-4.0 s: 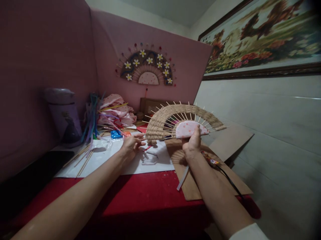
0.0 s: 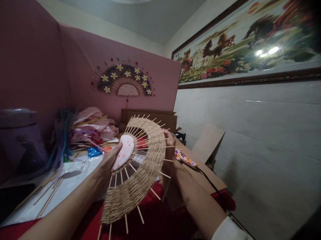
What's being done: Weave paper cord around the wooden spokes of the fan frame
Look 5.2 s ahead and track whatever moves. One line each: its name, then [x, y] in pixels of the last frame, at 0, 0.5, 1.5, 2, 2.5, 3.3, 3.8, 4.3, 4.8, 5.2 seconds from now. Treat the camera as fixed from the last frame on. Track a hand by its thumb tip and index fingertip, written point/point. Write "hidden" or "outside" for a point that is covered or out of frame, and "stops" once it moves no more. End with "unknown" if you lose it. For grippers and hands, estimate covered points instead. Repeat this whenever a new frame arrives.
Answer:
woven paper-cord fan with wooden spokes and pink center: [141, 158] [140, 157] [140, 158] [139, 157] [138, 154] stops
left hand: [124, 145]/[130, 146] [122, 145]/[129, 146] [122, 145]/[128, 146] [122, 144]/[128, 145] [120, 143]/[124, 144] [119, 143]/[123, 145] [119, 142]/[123, 145] [116, 143]/[121, 144] [117, 143]/[123, 143] [117, 142]/[123, 143]

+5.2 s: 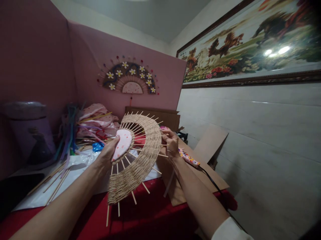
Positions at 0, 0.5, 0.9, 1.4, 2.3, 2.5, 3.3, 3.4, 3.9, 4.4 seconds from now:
woven paper-cord fan with wooden spokes and pink center: [138, 150] [137, 148] [137, 146] [137, 146] stops
left hand: [121, 138]/[127, 139] [119, 138]/[125, 138] [117, 137]/[122, 138] [117, 137]/[121, 138] [115, 135]/[119, 137] stops
right hand: [162, 133]/[161, 133] [160, 133]/[159, 135] [161, 133]/[159, 135] [161, 134]/[159, 137] stops

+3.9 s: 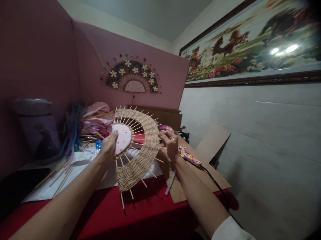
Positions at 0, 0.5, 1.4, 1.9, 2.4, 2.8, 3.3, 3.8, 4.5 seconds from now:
right hand: [161, 133]/[160, 137] [161, 132]/[160, 137] [167, 129]/[164, 135] [169, 129]/[160, 136] unknown

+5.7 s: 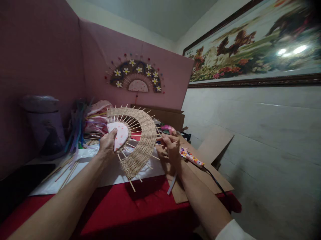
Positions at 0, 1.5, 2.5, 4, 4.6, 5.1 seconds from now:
woven paper-cord fan with wooden spokes and pink center: [135, 136] [134, 132] [134, 132] [132, 125] stops
left hand: [117, 130]/[119, 131] [116, 128]/[116, 130] [116, 129]/[116, 130] [125, 131]/[127, 129] [121, 129]/[123, 126] [121, 128]/[123, 126]
right hand: [163, 134]/[158, 141] [160, 136]/[159, 143] [158, 139]/[154, 141] [160, 138]/[158, 139] [161, 138]/[160, 143] [157, 138]/[159, 146]

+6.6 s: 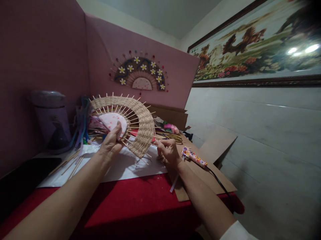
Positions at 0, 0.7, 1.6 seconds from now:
right hand: [156, 142]/[159, 154] [155, 144]/[154, 148] [154, 145]/[154, 149]

